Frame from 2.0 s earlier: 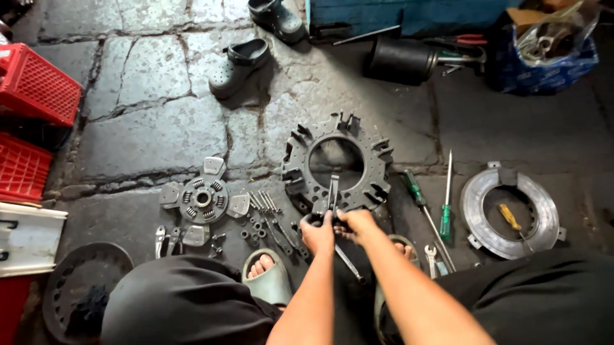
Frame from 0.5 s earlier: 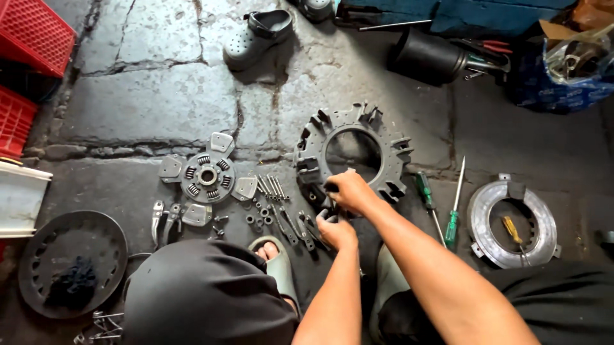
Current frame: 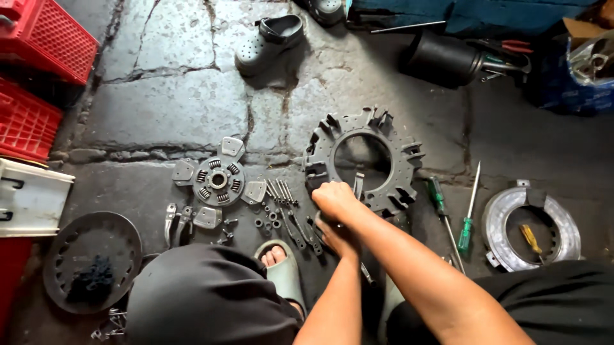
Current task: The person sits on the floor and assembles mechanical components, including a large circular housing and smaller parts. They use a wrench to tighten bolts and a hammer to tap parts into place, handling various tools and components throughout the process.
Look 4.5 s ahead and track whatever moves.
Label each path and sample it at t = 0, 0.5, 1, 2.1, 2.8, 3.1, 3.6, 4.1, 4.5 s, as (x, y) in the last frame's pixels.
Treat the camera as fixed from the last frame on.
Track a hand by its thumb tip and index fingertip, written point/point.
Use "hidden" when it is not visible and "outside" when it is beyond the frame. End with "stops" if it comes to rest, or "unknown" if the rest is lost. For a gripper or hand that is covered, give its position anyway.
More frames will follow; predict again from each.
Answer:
metal release lever: (358, 186) (351, 197) (354, 193) stops
left hand: (342, 213)/(325, 212) (346, 216)/(314, 204) (326, 204)/(320, 200) (320, 204)/(317, 203) (324, 203)/(318, 207) (315, 203)/(308, 205) (324, 202)/(315, 205) (322, 206)/(315, 209) (332, 208)/(324, 214)
right hand: (326, 208)/(324, 204) (344, 187)/(345, 187) (352, 199)/(353, 205) (344, 195)/(358, 201) (344, 197)/(355, 199) (346, 193)/(358, 198) (348, 194)/(358, 201) stops

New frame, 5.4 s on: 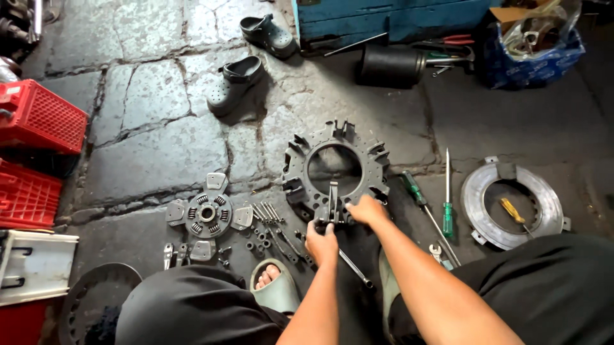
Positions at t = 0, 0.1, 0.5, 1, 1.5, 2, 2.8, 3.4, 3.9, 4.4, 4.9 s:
large dark circular clutch housing: (335, 172) (335, 172) (335, 172) (335, 172) (337, 170) (339, 184) (333, 166) (343, 157) (354, 161) (360, 164) (360, 170)
left hand: (330, 223)/(317, 218) (332, 224)/(317, 218) (335, 225)/(317, 217) (333, 230)/(318, 215) (318, 222)/(314, 221) (335, 226)/(337, 238) (310, 218)/(318, 216) (293, 202)/(303, 197) (295, 207)/(305, 200) (302, 204)/(310, 207) (307, 206)/(308, 205)
right hand: (345, 204)/(361, 204) (335, 195)/(346, 189) (310, 178)/(305, 107) (316, 139)/(358, 81) (369, 157)/(382, 162) (328, 126)/(349, 129) (335, 110)/(353, 104) (378, 112)/(388, 115) (395, 126)/(405, 125) (412, 136)/(418, 132) (413, 146)/(423, 140)

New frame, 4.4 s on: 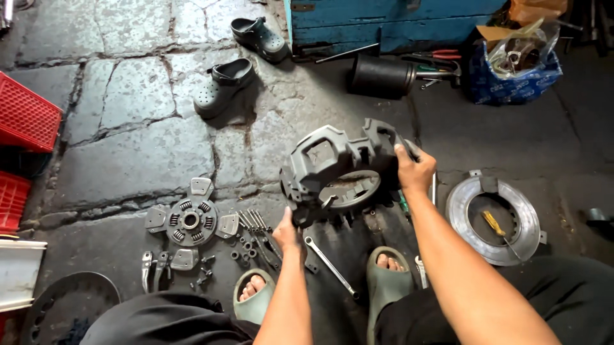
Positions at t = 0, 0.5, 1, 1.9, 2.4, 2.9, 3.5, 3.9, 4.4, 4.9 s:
large dark circular clutch housing: (345, 171) (344, 176) (344, 188) (325, 179) (330, 192) (325, 184) (318, 181) (318, 174) stops
metal release lever: (324, 204) hidden hidden (317, 218) (323, 217) (318, 210) (312, 207) stops
left hand: (284, 209)/(292, 212) (289, 211)/(291, 210) (288, 217)/(288, 210) (294, 221)/(300, 231) (305, 223)/(305, 238) (303, 216)/(294, 232) (297, 218)/(303, 223) (295, 213)/(293, 219) (285, 215)/(284, 214) (293, 187)/(282, 178)
right hand: (398, 145)/(404, 141) (399, 155)/(409, 148) (404, 175)/(411, 167) (347, 121)/(362, 123) (325, 130)/(340, 128) (362, 164)/(382, 162) (344, 204)/(341, 222) (333, 211)/(331, 218) (329, 222)/(326, 228) (327, 216)/(324, 217)

